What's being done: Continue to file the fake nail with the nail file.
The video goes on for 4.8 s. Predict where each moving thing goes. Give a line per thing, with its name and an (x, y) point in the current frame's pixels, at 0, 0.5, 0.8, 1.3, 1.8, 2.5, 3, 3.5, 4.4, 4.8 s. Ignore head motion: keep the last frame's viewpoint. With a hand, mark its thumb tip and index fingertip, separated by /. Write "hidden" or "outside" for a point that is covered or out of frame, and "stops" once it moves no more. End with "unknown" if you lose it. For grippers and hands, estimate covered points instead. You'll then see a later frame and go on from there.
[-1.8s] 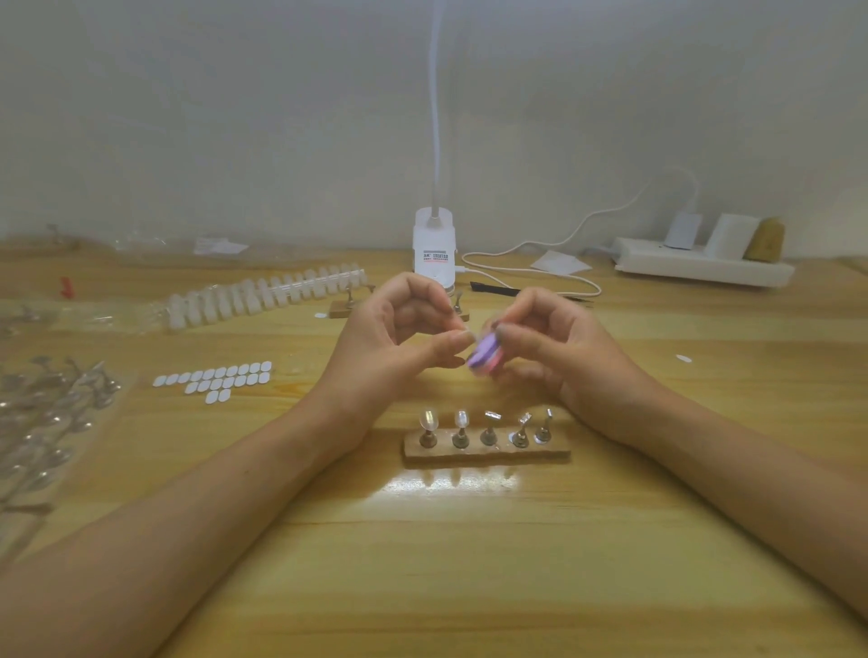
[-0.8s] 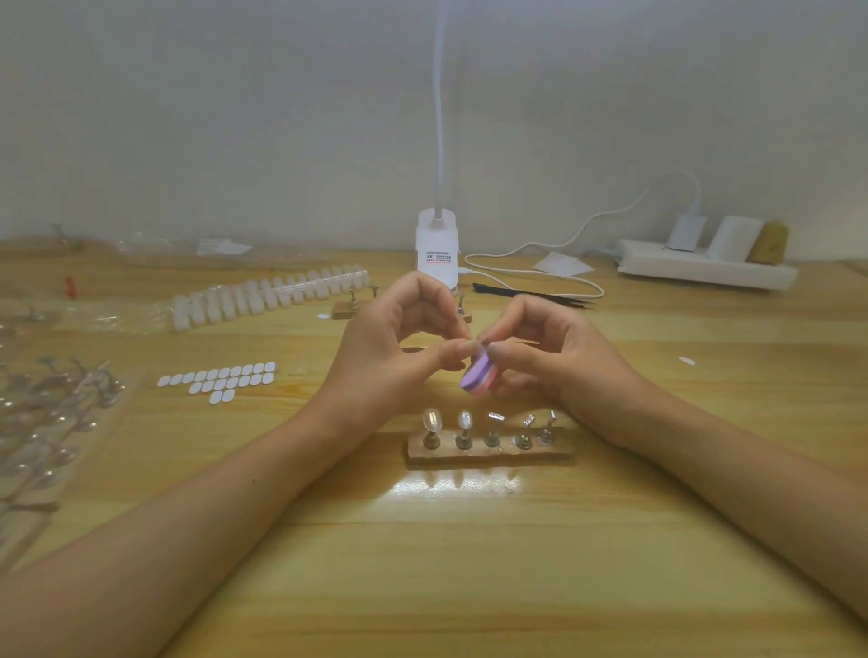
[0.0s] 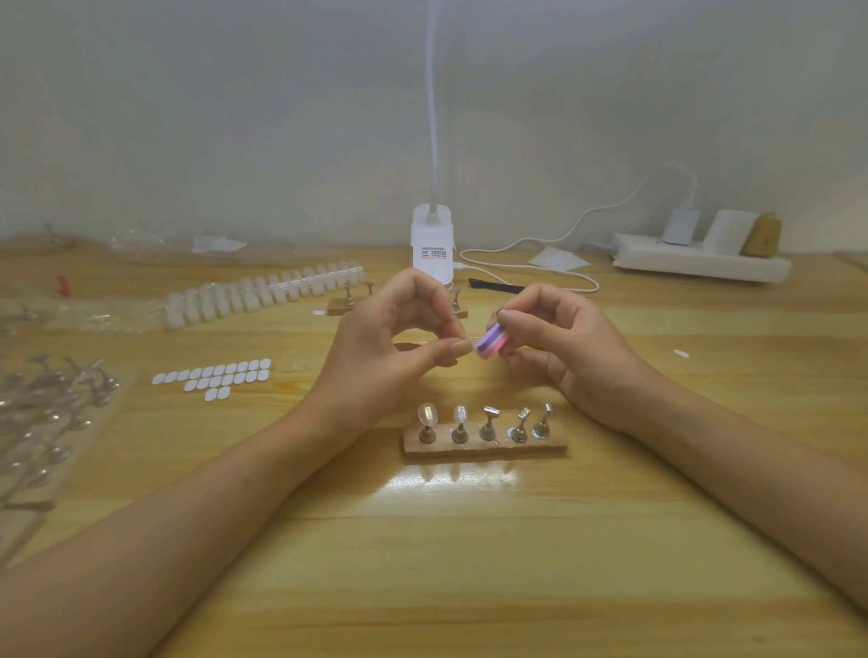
purple and pink nail buffer: (492, 341) (497, 346) (508, 329) (504, 335) (492, 371) (499, 360) (494, 364) (510, 320) (522, 317) (486, 369)
clear fake nail: (472, 342) (479, 347) (481, 347) (481, 347) (478, 352) (484, 362) (479, 350) (476, 343) stops
left hand: (471, 349)/(448, 320) (473, 354)/(455, 326) (476, 354)/(457, 326) (476, 356)/(459, 328) (476, 356)/(457, 328) (480, 367)/(465, 340) (477, 358)/(456, 331) (472, 353)/(451, 325) (477, 349)/(449, 317) (481, 348)/(452, 263)
right hand: (501, 319)/(504, 320) (497, 319)/(498, 323) (505, 307)/(503, 315) (501, 315)/(496, 321) (486, 334)/(487, 339) (489, 333)/(483, 333) (486, 329)/(487, 336) (511, 300)/(514, 309) (529, 291)/(532, 298) (482, 366)/(466, 326)

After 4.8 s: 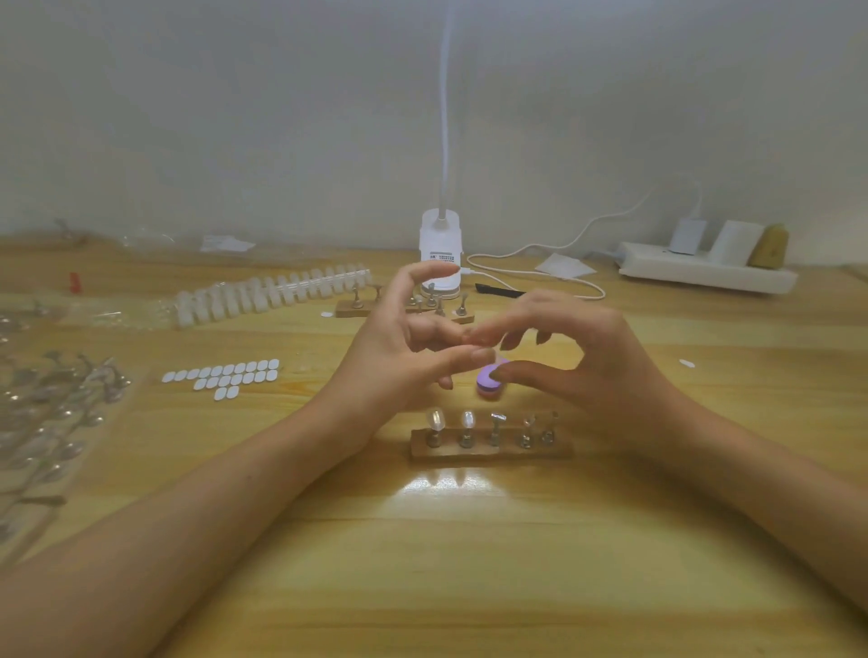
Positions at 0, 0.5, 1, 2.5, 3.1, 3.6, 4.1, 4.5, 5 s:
clear fake nail: (486, 346) (519, 304) (507, 417) (497, 409) (498, 418) stops
clear fake nail: hidden hidden hidden hidden hidden hidden (492, 342) (488, 336) (414, 313)
left hand: (489, 354)/(462, 269) (536, 325)/(474, 217) (510, 420)/(513, 333) (512, 429)/(481, 311) (440, 308)/(449, 284) (385, 365)/(443, 326) (389, 363)/(445, 322) (405, 341)/(434, 304) (424, 315)/(418, 303)
right hand: (490, 372)/(475, 332) (511, 308)/(518, 286) (505, 434)/(509, 411) (481, 415)/(501, 413) (539, 314)/(521, 321) (481, 341)/(480, 323) (487, 335)/(503, 331) (482, 329)/(496, 329) (439, 312)/(408, 325)

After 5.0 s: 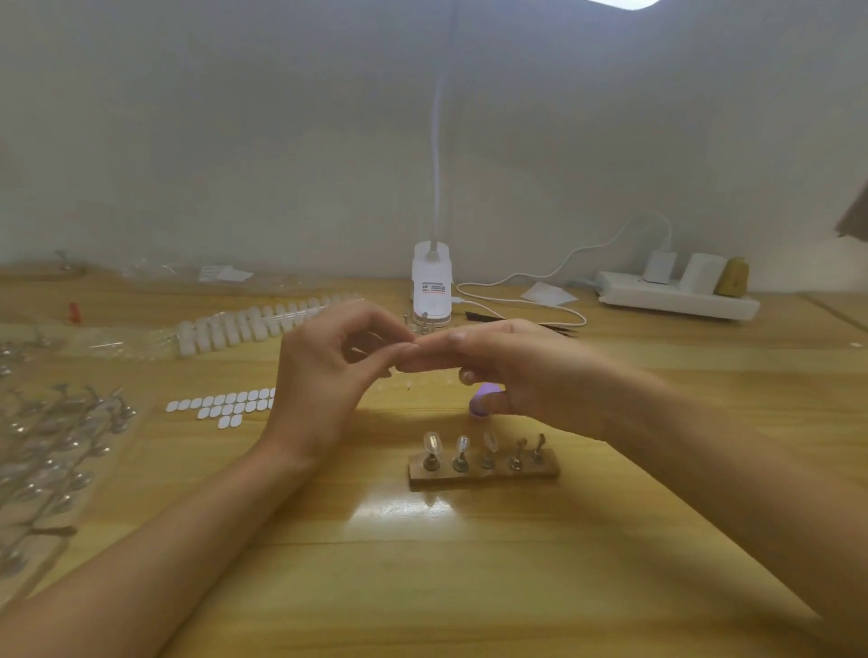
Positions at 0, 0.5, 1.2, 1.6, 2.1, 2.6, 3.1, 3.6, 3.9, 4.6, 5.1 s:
purple and pink nail buffer: (483, 400) (484, 399) (455, 382) (463, 370) (471, 364) (485, 348) (479, 354) (466, 375) (472, 364) (467, 367) (481, 341)
clear fake nail: (411, 345) (430, 324) (458, 351) (455, 351) (459, 364) (467, 367) (461, 362) (457, 361) (461, 369) stops
left hand: (420, 346)/(415, 335) (430, 331)/(422, 340) (464, 353)/(454, 357) (454, 351)/(452, 354) (461, 362)/(452, 364) stops
right hand: (434, 343)/(404, 355) (500, 410)/(477, 387) (462, 384)/(452, 367) (471, 363)/(468, 353) (476, 358)/(466, 348) (484, 347)/(481, 336) (479, 351)/(477, 340) (472, 360)/(469, 348) (477, 354)/(474, 343) (474, 360)/(473, 345) (487, 347)/(487, 334)

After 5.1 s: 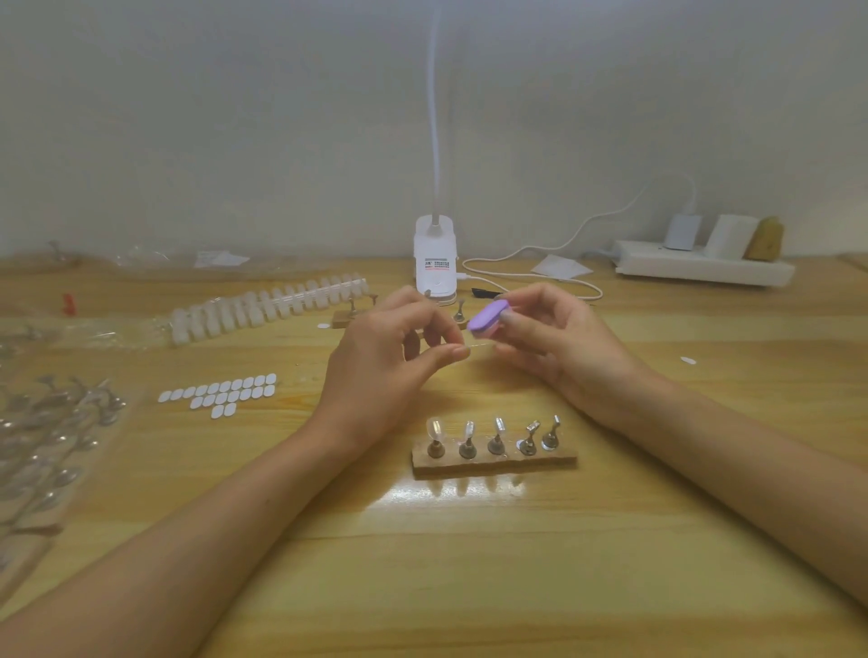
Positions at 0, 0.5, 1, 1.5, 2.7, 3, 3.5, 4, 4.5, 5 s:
purple and pink nail buffer: (488, 317) (493, 319) (489, 326) (482, 339) (489, 322) (471, 352) (497, 317) (513, 369) stops
clear fake nail: (469, 346) (470, 345) (466, 341) (464, 341) (469, 344) (467, 345) (475, 348) (474, 356) (479, 314) (562, 407)
left hand: (468, 346)/(460, 347) (470, 347)/(462, 349) (466, 344)/(460, 346) (465, 343)/(458, 346) (470, 347)/(462, 348) (471, 349)/(462, 349) (474, 352)/(466, 354) (486, 358)/(465, 321) (497, 312)/(453, 226) (536, 438)/(567, 344)
right hand: (495, 324)/(495, 310) (497, 318)/(496, 309) (494, 322)/(495, 312) (488, 329)/(490, 318) (488, 318)/(498, 311) (480, 335)/(484, 325) (504, 308)/(515, 303) (476, 377)/(470, 352) (480, 327)/(480, 305) (575, 418)/(570, 399)

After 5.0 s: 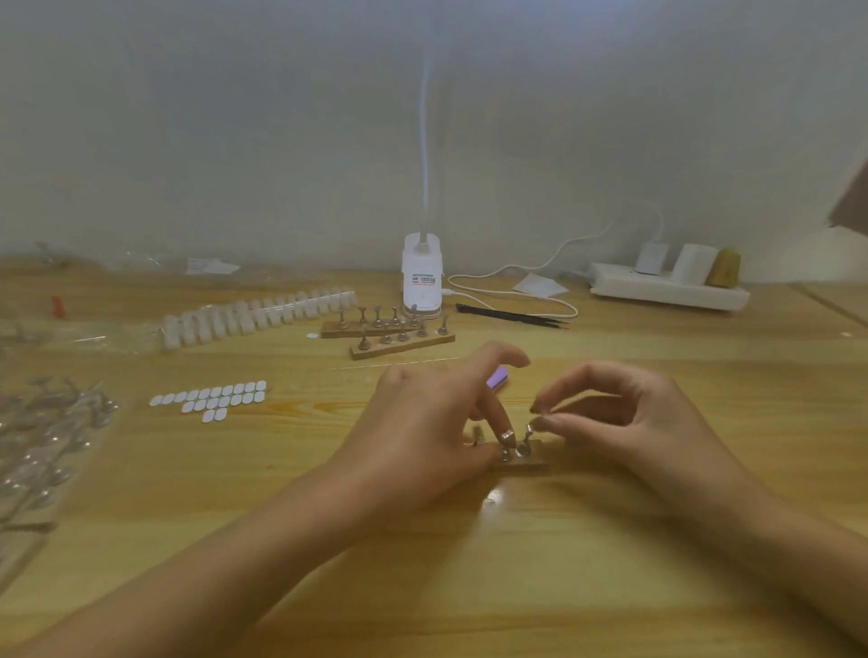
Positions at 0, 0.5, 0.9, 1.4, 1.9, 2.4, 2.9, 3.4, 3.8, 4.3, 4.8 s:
clear fake nail: (533, 417) (514, 423) (502, 432) stops
small metal nail stand: (525, 444) (525, 444) (525, 444) (525, 444) (525, 444) (525, 444) (524, 442) (513, 366) (517, 410) (501, 416) (501, 416)
left hand: (509, 445)/(539, 359) (511, 431)/(508, 360) (519, 435)/(507, 363) (514, 436)/(502, 352) (512, 441)/(505, 356) (513, 443)/(510, 360) (514, 442)/(511, 361) (504, 370)/(509, 312) (420, 375)/(435, 357) (419, 370)/(418, 350) (421, 370)/(421, 357)
right hand: (544, 426)/(540, 409) (515, 432)/(512, 414) (502, 441)/(503, 428) (498, 444)/(497, 433) (494, 421)/(511, 417) (494, 421)/(514, 423) (516, 450)/(531, 446) (493, 378)/(505, 367) (506, 420)/(517, 415) (504, 347)/(491, 343) (469, 358)/(472, 351)

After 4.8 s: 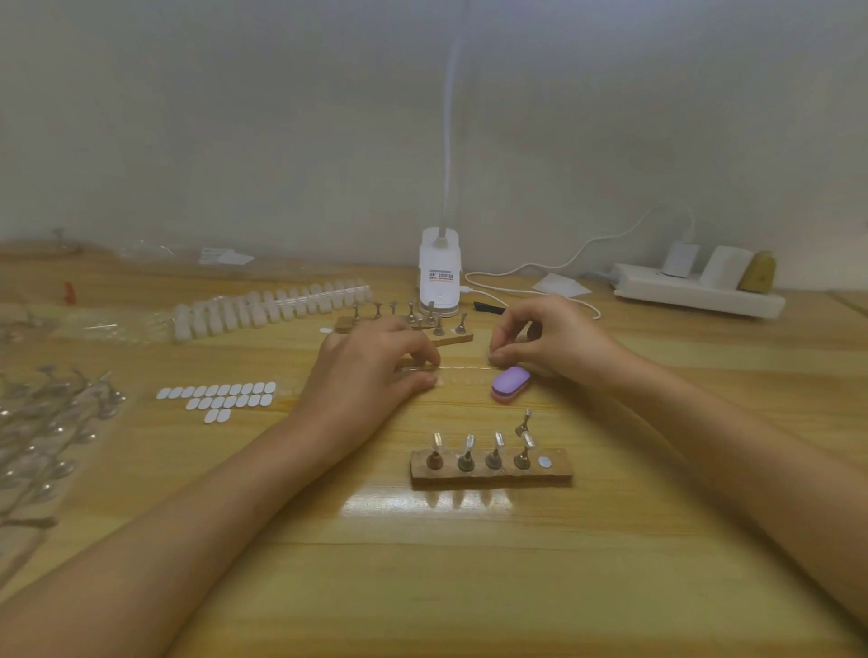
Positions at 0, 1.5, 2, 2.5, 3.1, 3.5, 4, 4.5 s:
purple and pink nail buffer: (510, 384) (524, 382) (503, 370) (495, 360) (501, 347) (499, 354) (499, 354) (508, 343)
clear fake nail: (492, 362) (455, 344) (472, 346) (482, 351) stops
left hand: (438, 370)/(439, 357) (458, 345)/(443, 341) (477, 348)/(465, 356) (488, 358)/(479, 362) (478, 357)/(474, 359) stops
right hand: (487, 359)/(492, 352) (513, 403)/(508, 379) (492, 372)/(487, 362) (499, 345)/(481, 338) (504, 330)/(501, 337) (501, 329)/(500, 338) (498, 332)/(500, 343) (507, 325)/(507, 333)

